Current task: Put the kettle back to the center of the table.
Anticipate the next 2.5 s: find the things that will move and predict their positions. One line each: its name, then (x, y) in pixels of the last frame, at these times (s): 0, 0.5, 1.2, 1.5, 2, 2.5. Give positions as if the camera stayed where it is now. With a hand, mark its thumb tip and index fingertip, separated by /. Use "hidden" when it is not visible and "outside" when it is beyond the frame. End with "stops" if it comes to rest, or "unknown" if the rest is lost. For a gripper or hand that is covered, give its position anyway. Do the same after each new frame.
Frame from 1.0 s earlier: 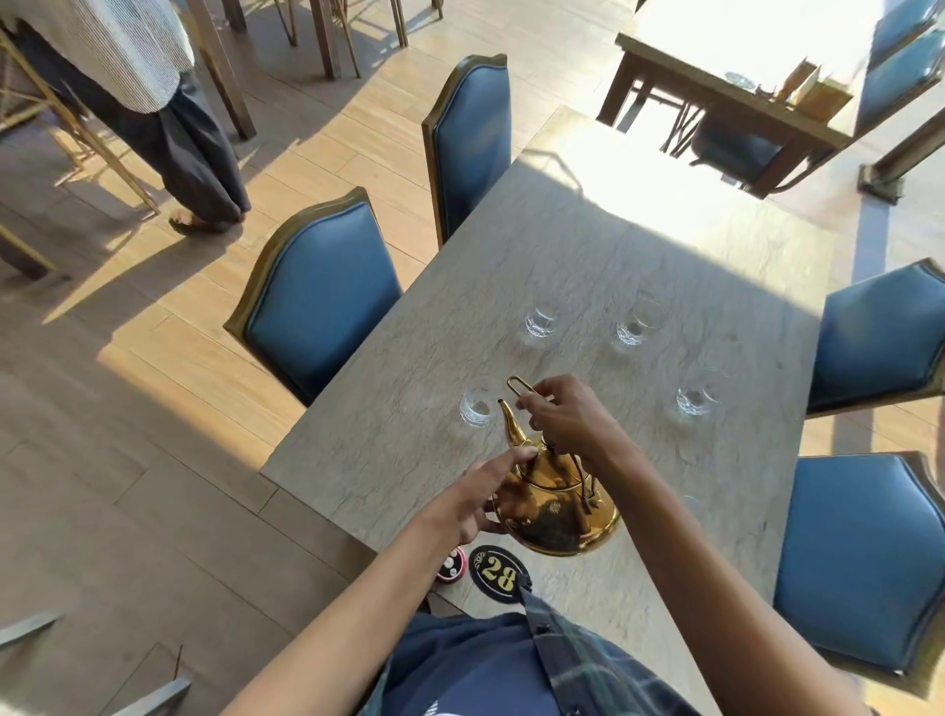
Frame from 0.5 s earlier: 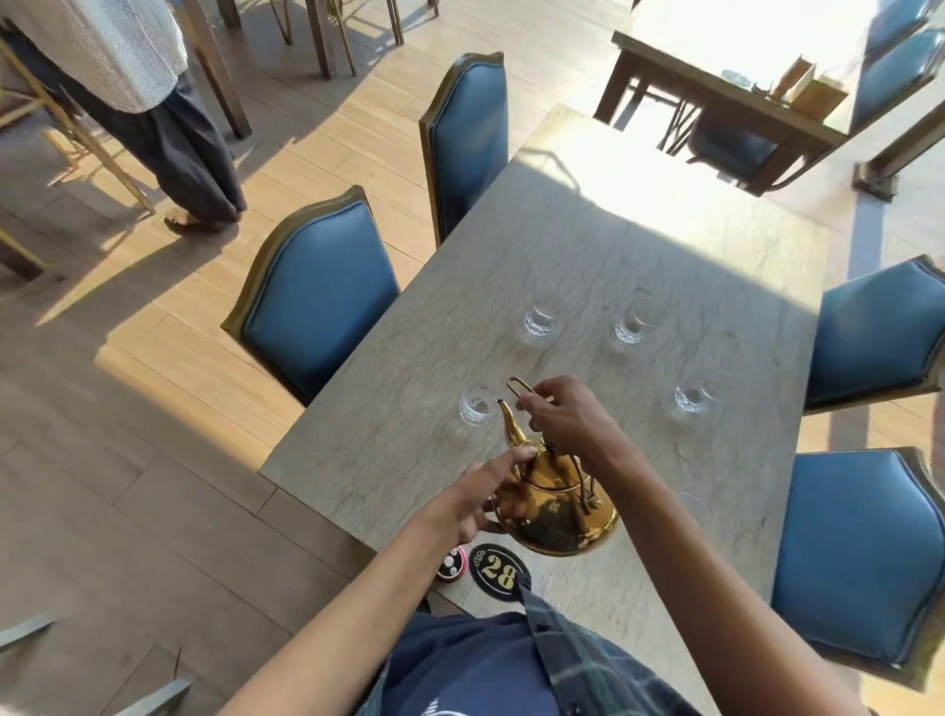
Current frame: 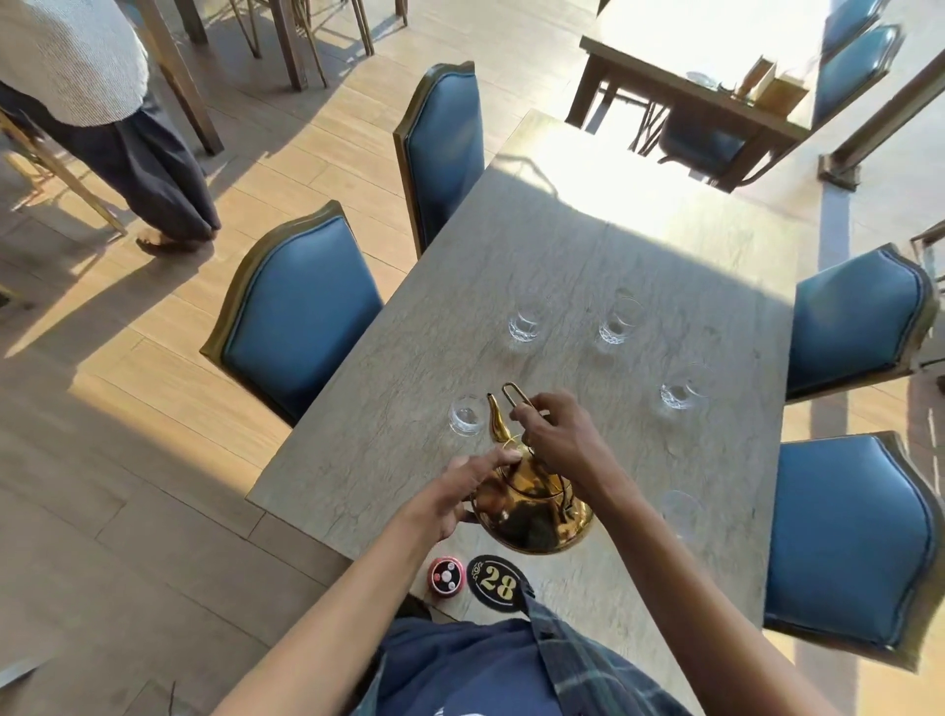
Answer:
gold metal kettle: (532, 499) (539, 475) (571, 481) (576, 445) (589, 405) (588, 404)
left hand: (524, 452)/(507, 464) (550, 449)/(538, 427) (589, 462)/(549, 472) (592, 429)/(555, 445) (602, 388)/(569, 411) (585, 399)/(562, 403)
right hand: (517, 402)/(515, 421) (581, 417)/(564, 433) (608, 446)/(593, 446) (609, 412)/(595, 417) (616, 368)/(601, 382) (618, 364)/(604, 369)

